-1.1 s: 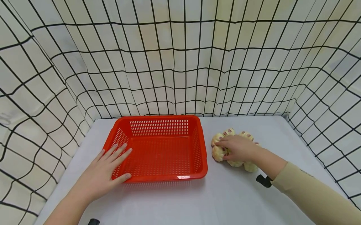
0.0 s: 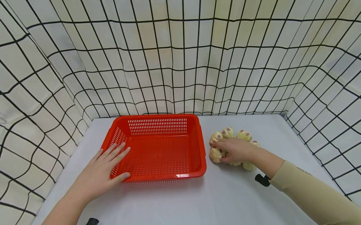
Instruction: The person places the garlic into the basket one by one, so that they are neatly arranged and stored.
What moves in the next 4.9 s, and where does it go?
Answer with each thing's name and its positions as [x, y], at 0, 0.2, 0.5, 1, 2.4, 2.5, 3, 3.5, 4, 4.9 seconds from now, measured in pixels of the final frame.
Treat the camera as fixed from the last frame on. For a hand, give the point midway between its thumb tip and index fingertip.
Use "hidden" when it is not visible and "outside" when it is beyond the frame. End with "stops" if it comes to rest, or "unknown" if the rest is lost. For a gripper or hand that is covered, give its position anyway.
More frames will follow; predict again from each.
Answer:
garlic bulb: [215, 155] [215, 155] [216, 156] [218, 157] [219, 158] [219, 157] [219, 156] [220, 145] [215, 134] [182, 130]
right hand: [208, 153] [206, 153] [207, 154] [207, 157] [213, 151] [213, 151] [211, 150] [213, 139] [206, 128] [175, 124]

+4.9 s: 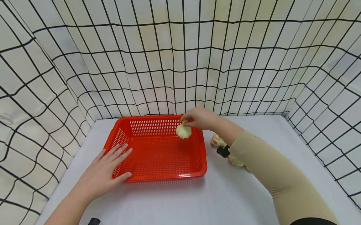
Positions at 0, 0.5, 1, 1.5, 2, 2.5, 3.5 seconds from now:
right hand: [176, 124] [176, 131] [178, 132] [176, 130] [180, 125] [199, 129] [209, 137]

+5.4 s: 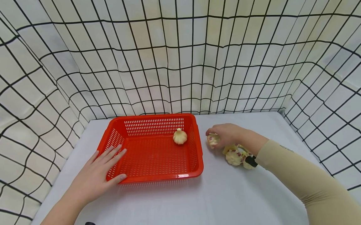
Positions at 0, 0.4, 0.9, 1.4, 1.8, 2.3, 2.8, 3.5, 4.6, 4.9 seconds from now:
garlic bulb: [213, 140] [213, 145] [213, 148] [215, 147] [215, 148] [214, 148] [214, 144] [210, 127] [181, 145] [181, 148]
right hand: [202, 142] [204, 147] [203, 149] [209, 143] [212, 143] [208, 143] [207, 137] [205, 121] [174, 138] [173, 143]

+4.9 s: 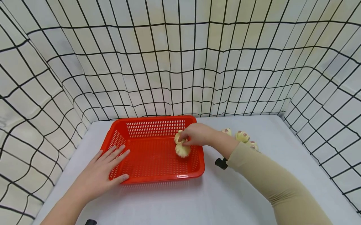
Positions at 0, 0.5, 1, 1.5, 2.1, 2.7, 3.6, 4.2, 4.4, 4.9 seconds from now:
right hand: [175, 144] [176, 146] [175, 142] [180, 138] [202, 140] [228, 154] [227, 158] [225, 158] [224, 159] [220, 162]

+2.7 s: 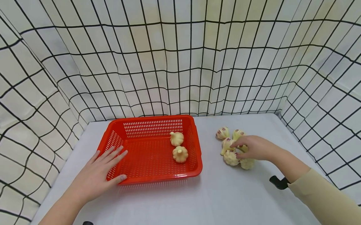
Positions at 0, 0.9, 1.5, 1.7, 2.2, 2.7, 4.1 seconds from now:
garlic bulb: [231, 157] [230, 157] [229, 157] [228, 157] [227, 160] [222, 164] [223, 164]
right hand: [225, 153] [225, 157] [223, 157] [221, 157] [217, 160] [213, 164] [219, 159]

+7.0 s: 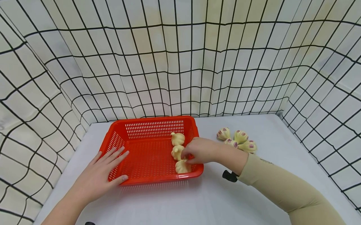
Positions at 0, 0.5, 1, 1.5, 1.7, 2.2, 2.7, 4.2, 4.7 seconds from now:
garlic bulb: [246, 163] [246, 163] [246, 163] [246, 163] [246, 163] [247, 162] [243, 163] [234, 164] [232, 163]
right hand: [178, 163] [179, 155] [195, 147] [225, 151] [235, 155] [241, 159] [236, 162] [227, 163] [226, 164]

